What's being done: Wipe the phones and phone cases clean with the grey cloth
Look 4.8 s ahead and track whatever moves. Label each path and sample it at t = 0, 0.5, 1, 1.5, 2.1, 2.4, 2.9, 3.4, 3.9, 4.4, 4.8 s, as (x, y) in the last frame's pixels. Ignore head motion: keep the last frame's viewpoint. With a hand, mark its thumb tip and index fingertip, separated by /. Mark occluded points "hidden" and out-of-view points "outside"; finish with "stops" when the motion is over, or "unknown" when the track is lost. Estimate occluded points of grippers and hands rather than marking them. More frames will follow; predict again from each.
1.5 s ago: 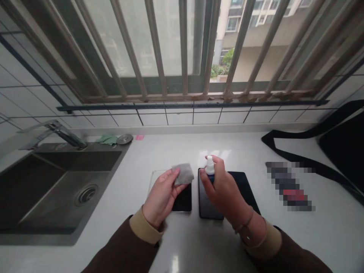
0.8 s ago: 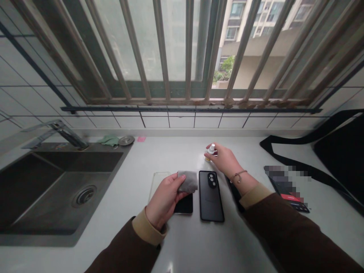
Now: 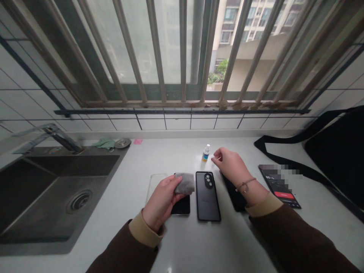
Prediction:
grey cloth: (185, 184) (185, 183) (187, 184) (185, 185) (185, 184) (185, 182) (196, 177) (201, 178) (198, 188) (217, 162) (195, 171)
small white spray bottle: (206, 155) (205, 156) (207, 154) (185, 153) stops
clear phone case: (155, 187) (155, 187) (155, 187) (155, 187) (155, 187) (155, 187) (155, 187) (158, 195) (188, 178) (188, 186) (195, 199)
left hand: (186, 176)/(188, 178) (185, 176)/(188, 178) (186, 177)/(190, 178) (186, 177)/(189, 178) (186, 176)/(189, 178) (183, 172)/(185, 176) (190, 172)/(192, 170) (148, 184)/(148, 186) (182, 165)/(185, 167) (177, 169)/(188, 166) (189, 175)/(197, 170)
right hand: (214, 159)/(215, 157) (207, 147)/(207, 145) (204, 154)/(205, 144) (184, 153)/(181, 144) (217, 168)/(221, 163) (223, 177)/(226, 173) (202, 170)/(196, 177) (205, 169)/(200, 176) (206, 178)/(198, 185) (219, 163)/(211, 161) (195, 185)/(187, 175)

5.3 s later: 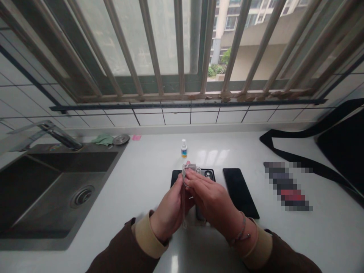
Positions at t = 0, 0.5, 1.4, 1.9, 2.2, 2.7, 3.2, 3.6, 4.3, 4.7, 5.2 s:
grey cloth: (191, 170) (174, 197) (182, 185) (215, 160) (192, 168) (176, 203) (195, 177) (178, 188) (190, 173) (178, 208) (202, 173)
clear phone case: (192, 197) (178, 186) (180, 187) (186, 189) (186, 190) (168, 181) (184, 188) (180, 185) (189, 195) (179, 185) (186, 188)
left hand: (182, 174)/(193, 167) (167, 166)/(174, 158) (170, 166)/(178, 159) (172, 166)/(186, 165) (177, 168)/(189, 164) (156, 165)/(168, 158) (171, 167)/(179, 158) (169, 165)/(175, 157) (180, 170)/(189, 162) (169, 164)/(177, 159) (179, 171)/(183, 167)
right hand: (191, 187)/(182, 183) (179, 211)/(173, 211) (185, 199)/(177, 199) (220, 163)/(212, 158) (196, 185)/(185, 176) (180, 206)/(176, 210) (206, 171)/(196, 170) (184, 201)/(175, 202) (194, 190)/(182, 184) (185, 208)/(178, 212) (212, 163)/(204, 164)

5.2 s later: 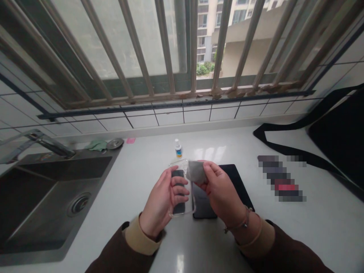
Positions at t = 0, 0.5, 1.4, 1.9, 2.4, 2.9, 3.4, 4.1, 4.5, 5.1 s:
grey cloth: (196, 171) (173, 188) (163, 200) (203, 172) (195, 180) (191, 170) (205, 172) (192, 170) (189, 174) (177, 187)
clear phone case: (180, 188) (167, 189) (164, 185) (168, 172) (170, 175) (176, 189) (176, 185) (168, 194) (161, 191) (150, 180)
left hand: (173, 172)/(178, 167) (169, 169)/(176, 168) (164, 167)/(169, 161) (167, 168)/(172, 159) (171, 168)/(174, 174) (179, 179)/(180, 180) (175, 174)/(181, 161) (174, 175)/(185, 169) (166, 176)/(171, 168) (149, 164)/(157, 160)
right hand: (205, 161)/(198, 163) (182, 206)/(168, 200) (174, 219)/(160, 222) (212, 160)/(204, 160) (201, 167)/(194, 171) (199, 174)/(190, 168) (216, 162)/(207, 162) (199, 170)/(193, 168) (193, 176)/(187, 173) (184, 182)/(178, 185)

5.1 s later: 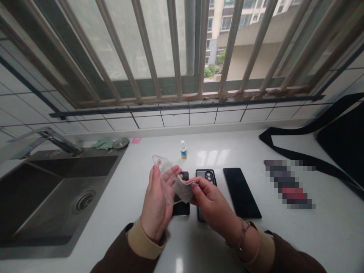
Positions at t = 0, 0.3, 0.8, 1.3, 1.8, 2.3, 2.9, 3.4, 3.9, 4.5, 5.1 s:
grey cloth: (183, 189) (180, 201) (171, 203) (177, 236) hidden hidden hidden hidden (205, 167) (176, 195) (172, 202)
clear phone case: (167, 180) hidden (168, 182) (157, 181) (155, 187) (151, 188) stops
black phone with silver edges: (181, 202) (181, 202) (181, 202) (181, 202) (181, 202) (181, 202) (179, 197) (183, 201) (184, 210) (177, 206) (177, 193)
left hand: (157, 164)/(164, 161) (156, 164)/(156, 166) (170, 166)/(167, 167) (165, 172)/(150, 169) (165, 179)/(148, 178) (164, 176)/(140, 168) (181, 170)/(177, 174) (182, 197)/(191, 185) (173, 169)/(198, 181) (164, 171)/(188, 184) (167, 172)/(188, 179)
right hand: (191, 184)/(185, 186) (186, 189)/(182, 194) (183, 216)/(171, 218) (184, 234)/(177, 235) (184, 235)/(188, 237) (184, 230)/(188, 232) (184, 233)/(189, 234) (185, 236)/(190, 239) (215, 175)/(206, 170) (180, 217)/(170, 211) (181, 218)/(169, 215)

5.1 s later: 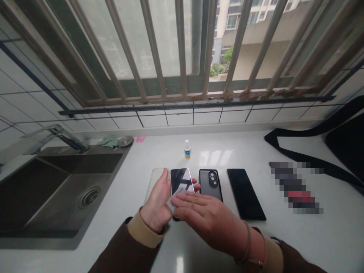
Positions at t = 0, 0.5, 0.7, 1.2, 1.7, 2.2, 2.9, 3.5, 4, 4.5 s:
grey cloth: (176, 200) (213, 165) (198, 171) (185, 213) (192, 179) (201, 193) (183, 202) (194, 176) (204, 197) (207, 170)
black phone with silver edges: (183, 192) (195, 192) (196, 194) (185, 186) (190, 192) (185, 186) (182, 185) (187, 189) (181, 182) (197, 205)
left hand: (171, 170)/(192, 179) (186, 175)/(206, 181) (190, 175)/(203, 173) (179, 171)/(195, 174) (186, 176)/(196, 175) (182, 170)/(195, 172) (180, 172)/(192, 173) (183, 173)/(195, 172) (176, 167)/(192, 170) (191, 179)/(214, 202)
right hand: (184, 216)/(173, 213) (221, 172)/(214, 160) (202, 184)/(191, 179) (195, 203)/(185, 202) (198, 190)/(187, 189) (212, 182)/(201, 179) (193, 216)/(180, 219) (203, 187)/(193, 186) (214, 185)/(202, 185) (217, 167)/(210, 171)

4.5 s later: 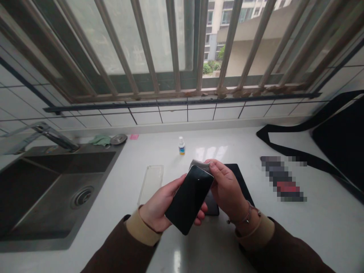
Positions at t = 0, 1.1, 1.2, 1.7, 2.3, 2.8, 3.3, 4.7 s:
grey cloth: (200, 165) (173, 203) (176, 205) (197, 167) (195, 179) (194, 181) (201, 174) (179, 188)
black phone with silver edges: (189, 199) (180, 183) (177, 180) (182, 187) (161, 170) (170, 170) (167, 171) (182, 198)
left hand: (184, 175)/(207, 196) (171, 166)/(188, 166) (170, 166)/(187, 167) (177, 168)/(190, 170) (147, 161)/(158, 153) (175, 174)/(162, 155) (160, 159)/(168, 160) (186, 175)/(191, 181)
right hand: (209, 163)/(203, 166) (181, 220)/(170, 223) (186, 216)/(172, 219) (203, 171)/(194, 166) (200, 167)/(193, 170) (197, 169)/(191, 172) (208, 163)/(201, 164) (187, 208)/(174, 209)

